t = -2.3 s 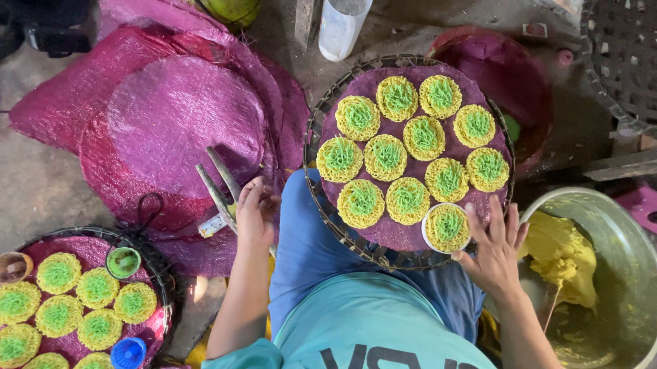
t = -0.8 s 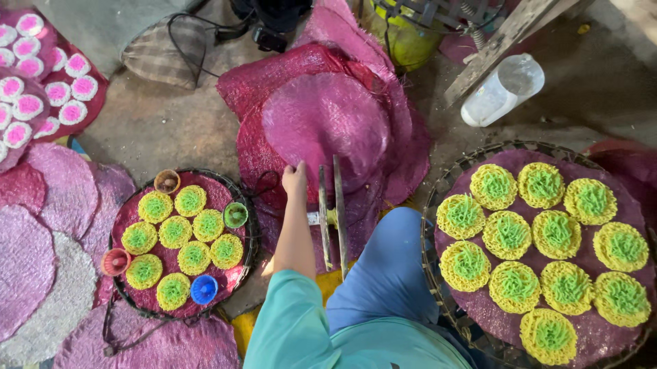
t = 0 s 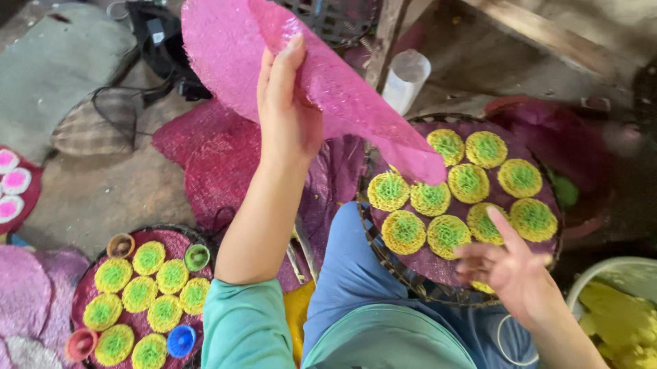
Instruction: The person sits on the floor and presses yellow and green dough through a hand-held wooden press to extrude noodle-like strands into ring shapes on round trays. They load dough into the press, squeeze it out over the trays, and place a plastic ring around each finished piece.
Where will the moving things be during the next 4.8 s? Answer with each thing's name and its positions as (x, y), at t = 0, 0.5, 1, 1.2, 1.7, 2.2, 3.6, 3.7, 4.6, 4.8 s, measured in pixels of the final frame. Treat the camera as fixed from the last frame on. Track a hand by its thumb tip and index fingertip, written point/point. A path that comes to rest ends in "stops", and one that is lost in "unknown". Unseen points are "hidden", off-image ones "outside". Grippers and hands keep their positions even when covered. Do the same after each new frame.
round pink mesh sheet: (318, 87) (405, 148) (444, 214) (444, 216) (456, 212) stops
white plastic ring: (518, 339) (518, 339) (518, 339) (518, 339) (518, 339) (517, 351) (493, 276) stops
wooden press base with metal barrel: (293, 261) (293, 261) (293, 261) (293, 261) (293, 261) (288, 237) (550, 277) (554, 285) (508, 254) (514, 249)
wooden press plunger with white piston: (307, 251) (307, 251) (307, 251) (307, 251) (307, 251) (298, 229) (573, 272) (577, 280) (520, 254) (536, 260)
left hand: (290, 49)/(293, 36) (384, 247)/(386, 230) (386, 277)/(388, 292) (390, 285)/(391, 299) (379, 277)/(378, 292) (289, 241)/(281, 227) (491, 126)/(560, 131) (500, 130)/(576, 138) (443, 135)/(476, 140) (461, 139)/(490, 148)
right hand: (550, 256)/(490, 210) (573, 218)/(580, 177) (522, 268)/(548, 236) (527, 267)/(556, 236) (555, 264)/(587, 248) (533, 338)/(537, 337) (611, 331)/(546, 326) (621, 336)/(562, 336) (563, 293)/(553, 318) (579, 298)/(575, 323)

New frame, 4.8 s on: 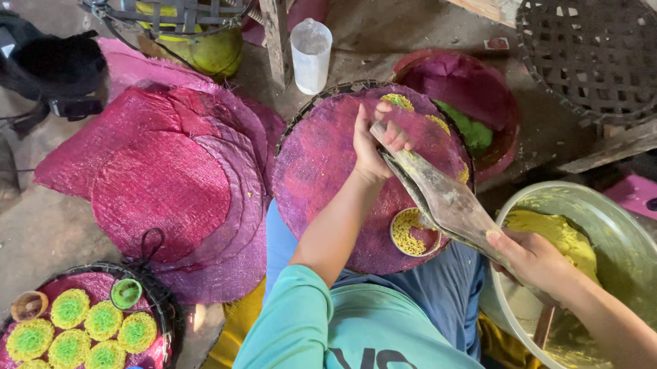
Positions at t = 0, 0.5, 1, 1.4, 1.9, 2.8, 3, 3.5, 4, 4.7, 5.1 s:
white plastic ring: (416, 232) (416, 232) (416, 232) (416, 232) (413, 232) (376, 233) (363, 229) (370, 226) stops
wooden press base with metal barrel: (421, 205) (411, 226) (410, 199) (369, 215) (307, 237) (289, 243) (280, 251) (336, 210) (498, 261) (511, 178) (527, 176)
wooden press plunger with white piston: (452, 207) (434, 226) (418, 185) (374, 208) (270, 211) (252, 223) (238, 225) (338, 200) (623, 299) (627, 220) (572, 226)
wooden spatula: (545, 323) (545, 323) (545, 323) (545, 323) (545, 323) (545, 323) (545, 323) (545, 323) (545, 323) (545, 323) (544, 293)
left hand: (360, 106)/(387, 110) (344, 125)/(370, 138) (406, 210)/(417, 157) (390, 226)/(389, 200) (314, 221)/(313, 206) (289, 217)/(292, 215) (280, 220)/(284, 218) (352, 211)/(336, 190) (443, 273)/(448, 262) (504, 222)/(524, 178) (490, 212)/(507, 173)
right hand: (489, 233)/(492, 255) (471, 258)/(466, 272) (452, 233)/(440, 220) (447, 251)/(428, 225) (439, 227)/(444, 229) (400, 220)/(406, 217) (384, 215)/(388, 212) (408, 202)/(419, 150) (510, 291)/(548, 265) (624, 266)/outside (533, 290)/(528, 294)

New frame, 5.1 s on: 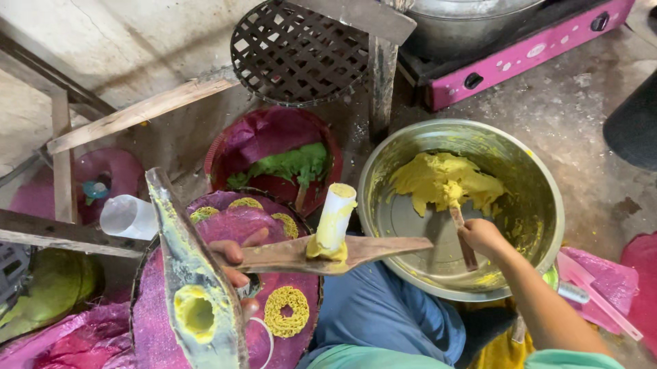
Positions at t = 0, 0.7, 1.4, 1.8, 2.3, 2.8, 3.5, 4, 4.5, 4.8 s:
wooden press base with metal barrel: (198, 307) (236, 289) (224, 297) (229, 314) (232, 338) (221, 353) (243, 327) (243, 328) (243, 335) (254, 326)
wooden press plunger with white piston: (328, 253) (342, 256) (329, 266) (314, 294) (315, 327) (326, 327) (339, 302) (336, 303) (337, 314) (336, 315)
wooden spatula: (461, 228) (478, 193) (424, 214) (433, 237) (445, 212) (490, 213) (503, 227) (503, 227) (503, 227) (490, 219)
lump of yellow dough: (452, 192) (436, 176) (396, 202) (389, 220) (401, 184) (456, 195) (446, 191) (446, 191) (446, 191) (455, 197)
left hand: (249, 315)/(233, 274) (283, 293)/(270, 264) (279, 294)/(261, 275) (275, 312)/(265, 282) (266, 339)/(260, 303) (277, 353)/(260, 330) (295, 330)/(278, 304) (290, 327)/(272, 293) (284, 326)/(276, 294) (285, 322)/(289, 293)
right hand: (455, 229)/(459, 233) (472, 192)/(462, 180) (434, 223)/(429, 217) (464, 251)/(450, 231) (467, 221)/(463, 203) (486, 214)/(487, 209) (446, 196)/(448, 193) (454, 178)/(458, 178) (569, 174)/(615, 152) (490, 226)/(497, 218)

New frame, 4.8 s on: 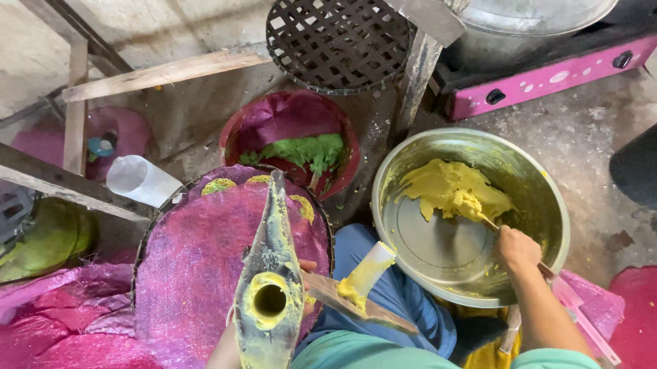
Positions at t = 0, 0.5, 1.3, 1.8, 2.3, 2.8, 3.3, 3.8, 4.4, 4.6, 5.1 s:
wooden press base with metal barrel: (269, 299) (342, 251) (306, 225) (334, 241) (334, 242) (336, 212) (337, 219) (341, 212) (313, 201) (329, 196) (202, 300)
wooden press plunger with white piston: (351, 299) (374, 266) (348, 265) (362, 267) (363, 277) (375, 235) (372, 247) (377, 242) (350, 243) (356, 242) (344, 270)
wooden spatula: (498, 231) (478, 225) (418, 241) (414, 235) (415, 299) (379, 204) (385, 242) (381, 219) (424, 187) (486, 183) hidden
lump of yellow dough: (467, 205) (414, 209) (276, 240) (321, 259) (303, 287) (334, 204) (323, 231) (324, 219) (310, 200) (325, 196) (199, 301)
left hand: (301, 299)/(305, 272) (349, 267)/(337, 229) (323, 233)/(310, 204) (344, 249)/(331, 218) (345, 253)/(333, 224) (336, 209)/(323, 185) (332, 210)/(316, 186) (340, 211)/(325, 188) (321, 213)/(306, 191) (329, 208)/(318, 190) (229, 322)/(228, 260)
right hand: (494, 238)/(501, 231) (502, 221)/(489, 211) (480, 215)/(458, 191) (469, 203)/(460, 176) (389, 260)/(351, 246) (411, 203)/(408, 187) (396, 220)/(410, 213) (395, 214)/(406, 204) (456, 200)/(459, 187) (494, 200)/(521, 182) (345, 269)/(316, 228)

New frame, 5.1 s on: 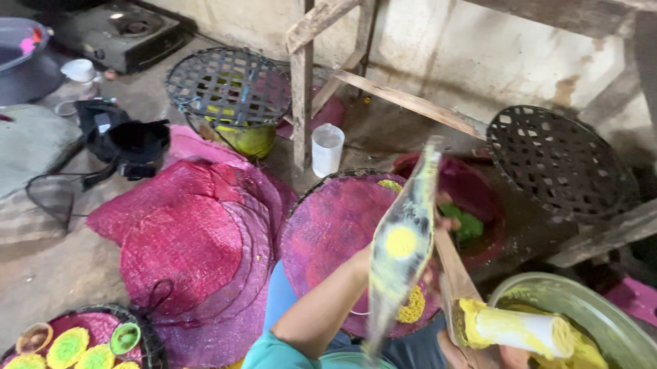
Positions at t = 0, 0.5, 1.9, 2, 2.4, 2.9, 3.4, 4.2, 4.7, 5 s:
white plastic ring: (361, 301) (361, 301) (361, 301) (361, 301) (361, 301) (361, 301) (361, 301) (361, 294) (323, 267) (326, 271)
wooden press base with metal barrel: (400, 243) (358, 262) (383, 290) (383, 292) (364, 281) (385, 292) (358, 250) (257, 280) stops
wooden press plunger with white piston: (467, 318) (414, 243) (413, 276) (413, 279) (393, 273) (414, 288) (388, 257) (225, 274) stops
left hand: (412, 270)/(435, 234) (362, 273)/(368, 251) (317, 188)/(359, 177) (318, 193)/(356, 182) (298, 187)/(330, 182) (319, 195)/(346, 203) (283, 182)/(319, 164) (238, 250)/(251, 235) (236, 256)/(247, 234) (240, 260)/(250, 237)
right hand: (479, 315)/(459, 271) (404, 309)/(428, 241) (466, 324)/(442, 331) (463, 327)/(446, 332) (439, 321)/(427, 324) (463, 336)/(467, 327) (404, 301)/(399, 293) (378, 277)/(383, 277) (339, 251)/(345, 251) (338, 252)/(344, 252)

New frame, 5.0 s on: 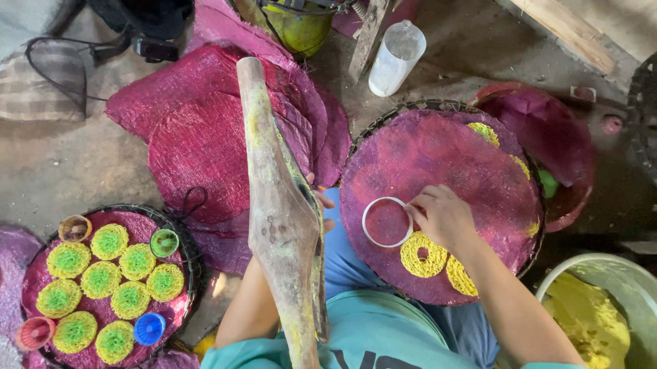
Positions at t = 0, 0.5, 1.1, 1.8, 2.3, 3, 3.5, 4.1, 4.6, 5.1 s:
wooden press base with metal barrel: (317, 231) (393, 202) (423, 223) (410, 206) (397, 223) (458, 185) (609, 294) (592, 311) (621, 262) (611, 242)
wooden press plunger with white piston: (281, 220) (430, 200) (452, 214) (432, 197) (418, 219) (487, 178) outside outside outside outside
left hand: (303, 208)/(312, 177) (381, 189)/(377, 149) (342, 108)/(379, 102) (327, 91)/(363, 95) (318, 112)/(349, 126) (459, 209)/(462, 166) (569, 290)/(577, 279) (596, 325)/(640, 305) (624, 301)/(640, 283) (608, 277)/(626, 262)
right hand: (408, 208)/(413, 207) (466, 231)/(410, 246) (488, 227)/(468, 253) (471, 216)/(462, 236) (459, 239)/(456, 270) (517, 236)/(470, 248) outside outside (559, 340)/(577, 356) outside/(602, 368)

